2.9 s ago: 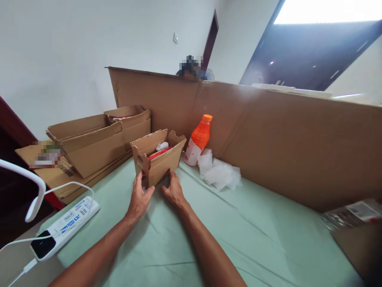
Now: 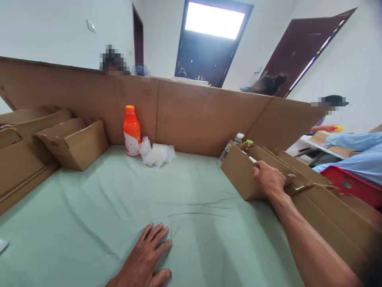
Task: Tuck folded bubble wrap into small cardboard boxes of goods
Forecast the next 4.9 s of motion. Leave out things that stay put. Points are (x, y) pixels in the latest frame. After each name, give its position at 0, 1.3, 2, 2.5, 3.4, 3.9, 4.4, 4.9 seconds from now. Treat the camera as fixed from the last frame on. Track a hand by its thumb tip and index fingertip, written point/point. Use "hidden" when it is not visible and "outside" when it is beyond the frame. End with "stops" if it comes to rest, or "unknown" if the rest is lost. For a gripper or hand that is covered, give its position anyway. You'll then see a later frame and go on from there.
cardboard box with white package: (249, 171) (136, 195) (147, 192) (134, 193) (133, 198) stops
bubble wrap strip: (161, 155) (161, 155) (157, 155) (197, 212) (193, 226) (188, 254) (191, 240) (192, 249)
left hand: (168, 274)/(174, 245) (115, 211)/(113, 200) (117, 211)/(118, 201) (114, 212)/(111, 204) outside/(130, 282) outside/(173, 268) (178, 251)/(183, 228) (169, 275)/(183, 272)
right hand: (252, 164)/(250, 165) (174, 209)/(166, 207) (159, 148)/(159, 148) (207, 207)/(208, 214) (203, 260)/(197, 240) outside outside/(199, 279) (199, 285)/(190, 280)

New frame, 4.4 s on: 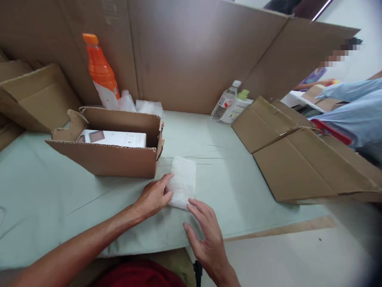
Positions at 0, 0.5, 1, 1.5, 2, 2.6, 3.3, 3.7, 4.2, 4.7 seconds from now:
bubble wrap strip: (181, 183) (179, 188) (174, 196) (165, 210) (145, 224) (153, 201) (139, 134) (141, 134) (141, 138) (140, 140)
left hand: (169, 192)/(174, 175) (161, 208)/(173, 205) (161, 205)/(169, 194) (156, 208)/(163, 200) (148, 225)/(144, 194) (129, 201)/(129, 176) (122, 186)/(130, 179) (121, 187)/(130, 179) (123, 187)/(131, 181) (126, 186)/(133, 181)
right hand: (189, 222)/(186, 207) (186, 211)/(178, 209) (184, 220)/(176, 211) (180, 227)/(174, 218) (165, 230)/(161, 222) (171, 204)/(169, 196) (157, 129)/(162, 139) (151, 132)/(151, 135) (149, 136)/(149, 141) (144, 130)/(143, 137)

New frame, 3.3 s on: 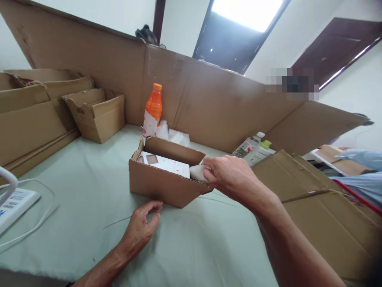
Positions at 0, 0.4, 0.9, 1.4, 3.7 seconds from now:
cardboard box with white package: (169, 175) (169, 175) (169, 175) (169, 175) (81, 149)
bubble wrap strip: (199, 172) (195, 170) (194, 173) (197, 177) (112, 131)
left hand: (159, 213)/(163, 207) (158, 213)/(163, 206) (159, 214)/(164, 208) (160, 214)/(164, 208) (84, 190)/(80, 180)
right hand: (208, 169)/(210, 178) (199, 168)/(196, 170) (196, 171)/(193, 175) (198, 167)/(194, 172) (109, 173)/(113, 154)

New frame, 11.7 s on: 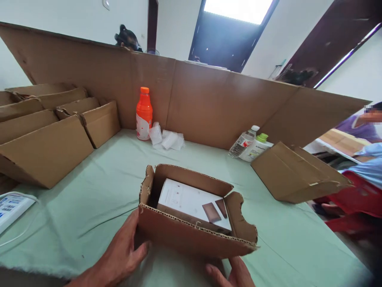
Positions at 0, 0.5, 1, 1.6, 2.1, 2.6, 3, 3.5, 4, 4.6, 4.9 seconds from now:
cardboard box with white package: (194, 214) (196, 165) (201, 162) (211, 162) (209, 162) (209, 161) (207, 159) stops
bubble wrap strip: (171, 141) (171, 141) (171, 141) (171, 141) (170, 141) (149, 171) (150, 172) (133, 183) (130, 202) (138, 191) (139, 201)
left hand: (147, 238)/(148, 206) (164, 183)/(166, 163) (167, 182)/(170, 163) (166, 158)/(169, 150) (167, 143)/(165, 140) (126, 167)/(127, 168) (134, 175)/(132, 160) (111, 179)/(113, 182) outside (112, 219)/(120, 213) (119, 222)/(125, 207)
right hand: (209, 266)/(209, 247) (204, 187)/(208, 184) (206, 185)/(210, 185) (214, 184)/(218, 183) (216, 185)/(218, 182) (214, 186)/(218, 181) (222, 189)/(219, 184) (159, 184)/(154, 182) (161, 176)/(152, 169) (128, 229)/(120, 232) (151, 216)/(148, 221)

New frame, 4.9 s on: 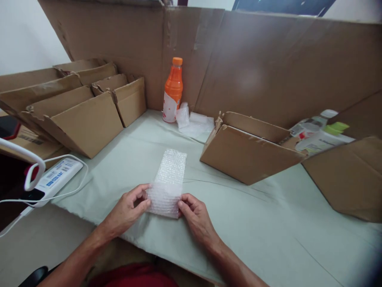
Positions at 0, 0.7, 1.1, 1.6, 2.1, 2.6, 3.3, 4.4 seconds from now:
bubble wrap strip: (167, 183) (168, 181) (170, 186) (169, 195) (169, 211) (178, 204) (183, 213) (212, 197)
left hand: (149, 199)/(153, 187) (153, 208)/(158, 191) (154, 197)/(159, 187) (153, 204)/(162, 192) (153, 214)/(163, 200) (157, 201)/(153, 184) (176, 211)/(174, 190) (194, 171)/(198, 165)
right hand: (179, 200)/(176, 204) (175, 211)/(167, 210) (181, 212)/(174, 205) (181, 212)/(175, 203) (179, 222)/(172, 211) (185, 215)/(180, 206) (190, 218)/(187, 215) (223, 204)/(216, 203)

